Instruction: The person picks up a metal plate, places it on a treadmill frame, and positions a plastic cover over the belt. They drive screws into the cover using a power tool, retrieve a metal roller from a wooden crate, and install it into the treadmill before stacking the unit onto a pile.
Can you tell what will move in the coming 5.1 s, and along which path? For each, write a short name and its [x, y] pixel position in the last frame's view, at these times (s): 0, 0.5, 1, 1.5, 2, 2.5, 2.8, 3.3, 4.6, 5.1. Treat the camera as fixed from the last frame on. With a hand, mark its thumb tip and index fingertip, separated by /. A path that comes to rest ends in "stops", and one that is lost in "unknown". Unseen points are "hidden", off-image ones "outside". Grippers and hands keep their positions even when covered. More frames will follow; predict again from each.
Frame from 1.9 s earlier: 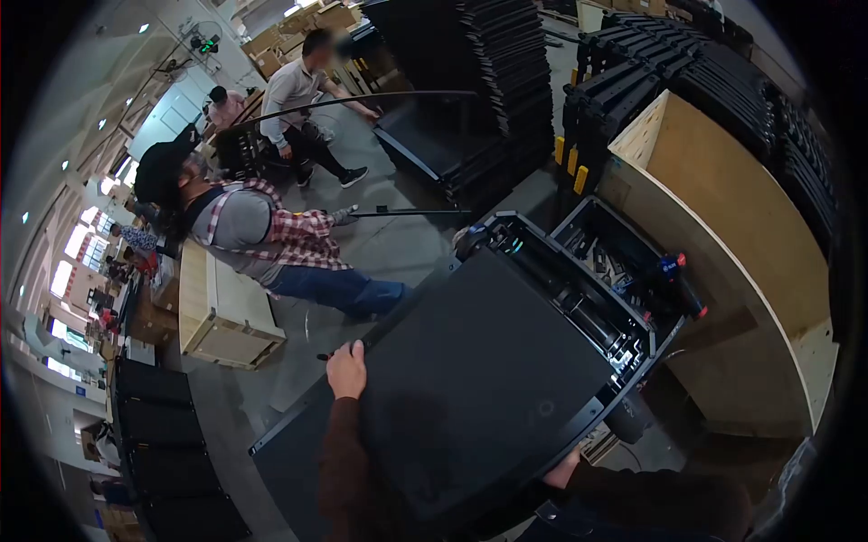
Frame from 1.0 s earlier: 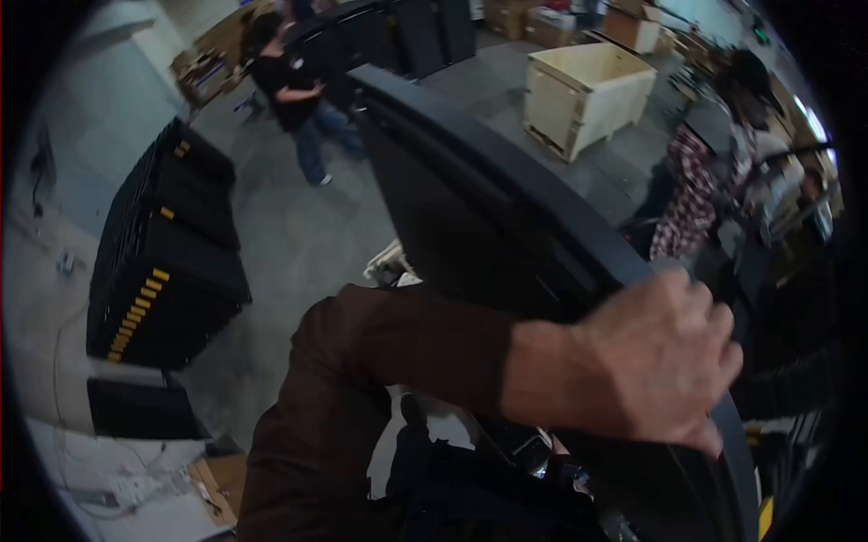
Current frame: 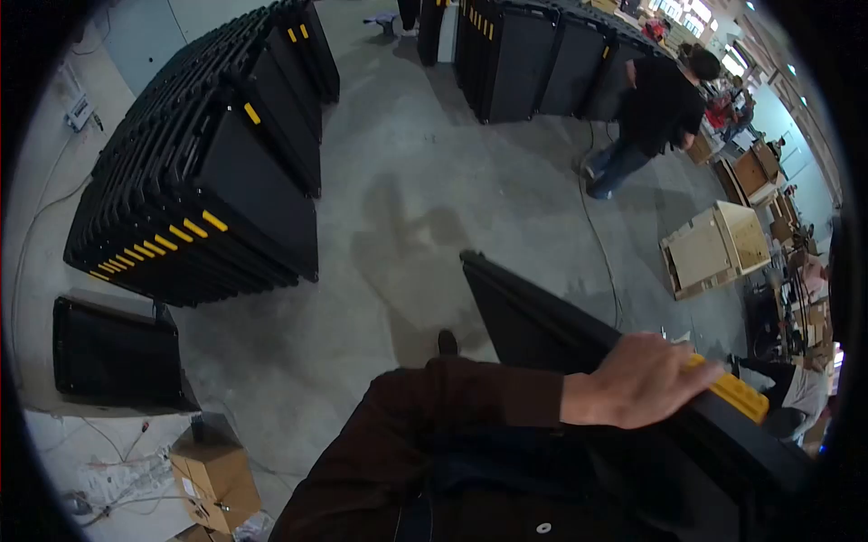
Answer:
assembled black treadmill with yellow tabs: [610, 420] [533, 187] [428, 74] [368, 55] [337, 54] [294, 52] [295, 55] hidden hidden hidden
white dotted sheet: hidden hidden hidden hidden hidden hidden hidden [559, 336] [625, 502] [612, 506]
left hand: [715, 381]/[666, 391] [458, 143]/[469, 153] [381, 55]/[391, 60] [312, 78]/[316, 79] [306, 81]/[309, 81] [282, 69]/[282, 73] [311, 69]/[315, 74] [436, 127]/[437, 127] [582, 483]/[570, 476] [576, 472]/[571, 467]

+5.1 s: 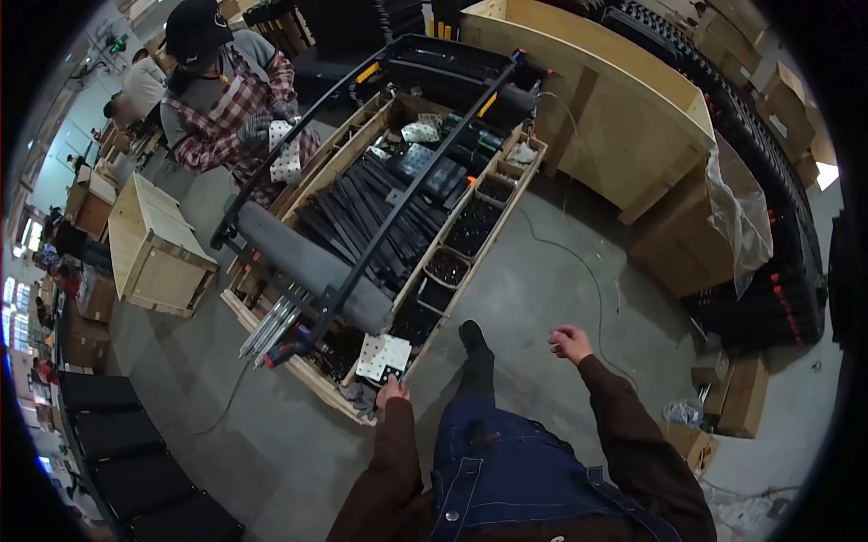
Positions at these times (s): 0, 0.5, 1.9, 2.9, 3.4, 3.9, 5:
white dotted sheet: [384, 358] [403, 360] [517, 97] [470, 163] [451, 200] [415, 247] [374, 364]
small black square pad: [391, 374] [409, 394] [502, 171] [474, 226] [464, 250] [449, 264] [333, 297]
small black square pad: hidden hidden [518, 163] [436, 174] [395, 201] [408, 204] [408, 204]
left hand: [392, 374]/[392, 380] [411, 378]/[410, 380] [515, 139]/[512, 141] [483, 201]/[477, 199] [468, 233]/[466, 232] [452, 257]/[447, 253] [395, 372]/[388, 375]
right hand: [554, 333]/[550, 333] [497, 260]/[493, 262] [486, 78]/[486, 79] [436, 155]/[437, 154] [389, 194]/[394, 191] [442, 249]/[438, 245] [333, 283]/[311, 269]

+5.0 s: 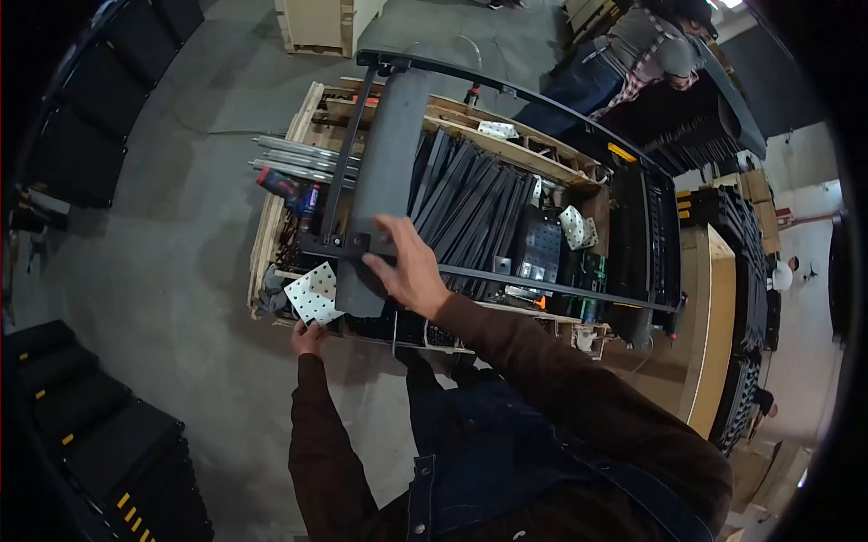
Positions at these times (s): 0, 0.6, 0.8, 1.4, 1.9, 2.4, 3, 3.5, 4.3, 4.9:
long flat black strip: hidden hidden [476, 253] [539, 384] [694, 337] [653, 227] [621, 236] [621, 267] hidden hidden
black UREVO deck with belt: hidden hidden hidden [810, 288] [810, 288] [637, 185] [664, 210] [639, 209] [581, 208] [551, 193]
left hand: [316, 319]/[310, 311] [426, 354]/[423, 348] [428, 341]/[426, 336] [513, 357]/[512, 354] [657, 281]/[652, 236] [570, 266]/[564, 230] [601, 118]/[578, 125] [526, 188]/[521, 186] [510, 261]/[501, 284] [327, 211]/[319, 179]
right hand: [371, 258]/[377, 223] [439, 264]/[452, 276] [460, 263]/[458, 268] [564, 431]/[560, 426] [662, 418]/[656, 400] [635, 248]/[631, 233] [608, 252]/[597, 252] [657, 267]/[647, 257] [663, 294]/[673, 274] [666, 286]/[672, 277]

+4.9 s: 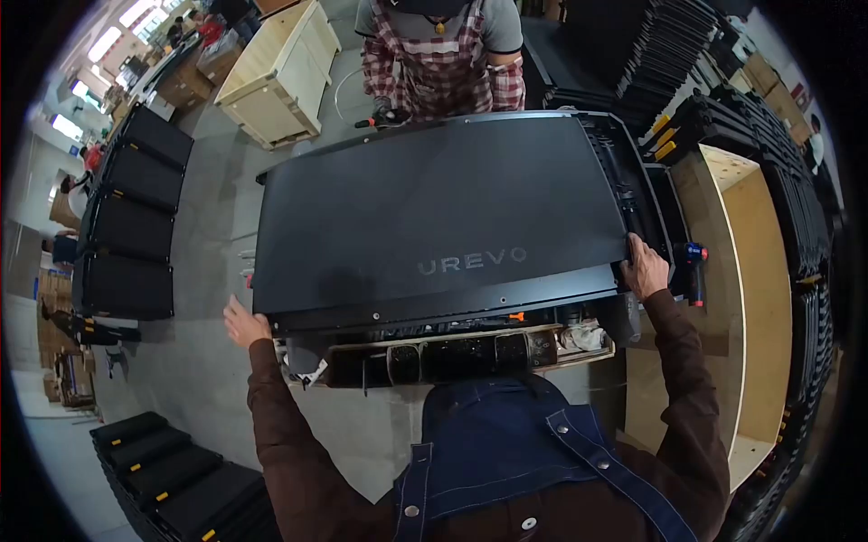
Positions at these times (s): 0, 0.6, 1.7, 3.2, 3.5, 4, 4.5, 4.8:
orange pneumatic screwdriver: hidden hidden [618, 331] [617, 375] [581, 343] [601, 337] [575, 298] [534, 293]
left hand: [250, 313]/[235, 297] [252, 316]/[248, 313] [428, 444]/[429, 447] [369, 363]/[369, 357] [479, 376]/[488, 365] [531, 378]/[530, 371] [502, 297]/[518, 295] [486, 304]/[502, 316]
right hand: [627, 260]/[632, 245] [627, 281]/[634, 277] [616, 328]/[609, 323] [619, 351]/[614, 328] [594, 327]/[592, 304] [613, 316]/[608, 304] [555, 293]/[573, 262] [505, 305]/[511, 271]

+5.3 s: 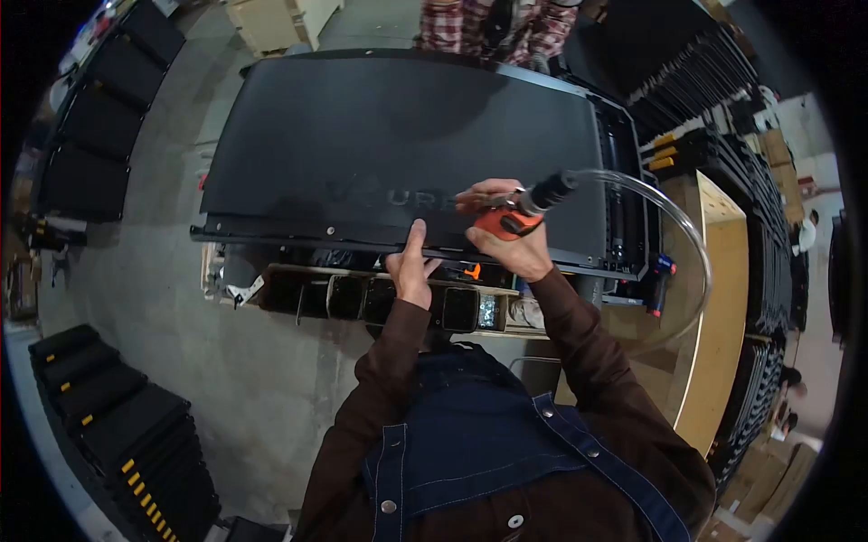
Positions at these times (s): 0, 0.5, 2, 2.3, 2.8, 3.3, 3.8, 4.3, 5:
orange pneumatic screwdriver: [510, 218] [502, 241] [502, 241] [502, 241] [502, 241] [502, 241] [503, 230] [504, 223] [492, 225]
L-shaped metal socket wrench: [300, 302] [314, 291] [363, 358] [406, 351] [432, 363] [447, 355] [450, 312] [464, 295] [476, 296]
left hand: [419, 225]/[422, 232] [316, 293]/[306, 290] [354, 322]/[362, 315] [402, 331]/[400, 315] [438, 333]/[441, 320] [448, 314]/[446, 305] [453, 262]/[456, 269] [470, 244]/[473, 242] [465, 251]/[472, 246]
right hand: [471, 234]/[479, 191] [435, 303]/[437, 294] [370, 316]/[370, 308] [419, 331]/[421, 319] [462, 334]/[462, 326] [467, 320]/[467, 312] [485, 262]/[480, 187] [490, 235]/[500, 202] [477, 236]/[488, 210]

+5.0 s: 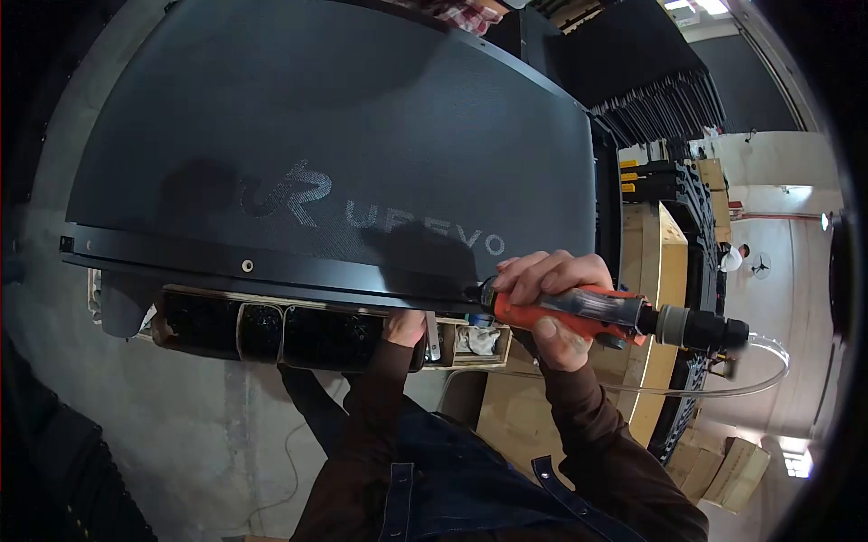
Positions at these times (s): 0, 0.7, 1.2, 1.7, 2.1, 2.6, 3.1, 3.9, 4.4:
orange pneumatic screwdriver: [563, 309] [563, 304] [552, 316] [596, 305] [566, 396] [551, 429] [547, 434] [592, 396] [667, 348]
L-shaped metal socket wrench: [433, 336] [430, 347] [216, 319] [215, 334] stops
left hand: [422, 281]/[428, 273] [432, 297]/[436, 292] [208, 315]/[204, 312] [326, 345]/[318, 326] [326, 352]/[326, 336] [318, 330]/[324, 323] [324, 330]/[337, 329] [520, 401]/[515, 392] [586, 308]/[588, 323]
right hand: [534, 323]/[553, 280] [558, 329]/[561, 229] [521, 307]/[549, 252] [616, 289]/[622, 258] [589, 385]/[588, 361] [574, 417]/[575, 394] [569, 425]/[572, 399] [617, 384]/[613, 373] [671, 342]/[682, 327]

